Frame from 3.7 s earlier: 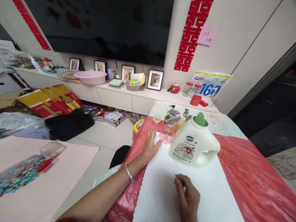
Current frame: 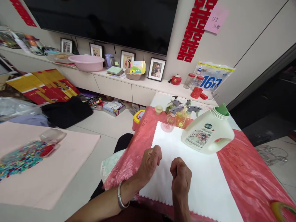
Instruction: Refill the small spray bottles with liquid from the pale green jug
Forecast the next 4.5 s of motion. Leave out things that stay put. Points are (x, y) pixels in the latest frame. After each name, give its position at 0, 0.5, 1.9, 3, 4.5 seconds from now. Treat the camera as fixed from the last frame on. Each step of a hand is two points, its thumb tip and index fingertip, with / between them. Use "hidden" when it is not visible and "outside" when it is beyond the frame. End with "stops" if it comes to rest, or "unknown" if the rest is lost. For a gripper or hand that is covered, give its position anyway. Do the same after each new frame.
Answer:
left hand: (157, 145)/(156, 165) (158, 143)/(155, 161) (158, 145)/(156, 162) (160, 147)/(157, 164) (173, 131)/(164, 115)
right hand: (181, 161)/(174, 174) (176, 155)/(171, 170) (176, 155)/(170, 172) (174, 155)/(169, 172) (187, 164)/(183, 161)

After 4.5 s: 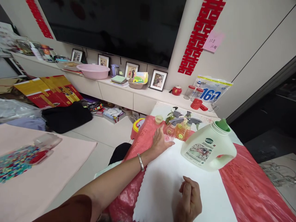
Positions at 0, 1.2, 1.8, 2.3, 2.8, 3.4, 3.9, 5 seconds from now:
pink spray bottle: (169, 133) (169, 167) hidden hidden (169, 165) (168, 164) (169, 164) (168, 166)
grey spray head with pink nozzle: (177, 121) (177, 150) (182, 156) (179, 154) (179, 150) (177, 152) (175, 150) (173, 155)
left hand: (173, 144)/(164, 126) (169, 174)/(165, 154) unknown
right hand: (188, 183)/(183, 179) (183, 180)/(183, 175) (172, 165)/(176, 159) (171, 159)/(174, 158) (175, 159)/(172, 154) (170, 158)/(182, 148) (172, 160)/(175, 150) (171, 159)/(177, 149)

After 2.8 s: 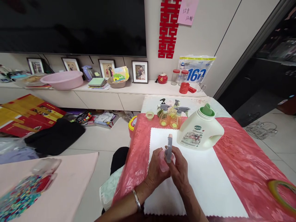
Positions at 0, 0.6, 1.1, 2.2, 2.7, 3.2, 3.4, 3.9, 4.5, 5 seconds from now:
grey spray head with pink nozzle: (169, 149) (169, 149) (166, 148) (166, 152) (166, 160) (185, 151) (190, 122) (156, 133) stops
right hand: (168, 155)/(166, 149) (165, 154)/(175, 140) (167, 157)/(168, 145) (166, 155)/(170, 143) (167, 156)/(165, 150) (174, 152)/(172, 143) (177, 129)/(176, 121) (158, 134)/(162, 134) (183, 136)/(181, 133) (217, 137)/(219, 132)

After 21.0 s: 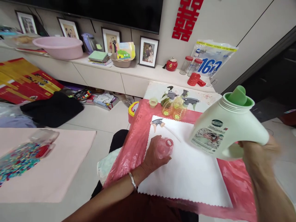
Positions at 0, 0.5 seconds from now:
pale green detergent jug: (217, 137) (205, 125)

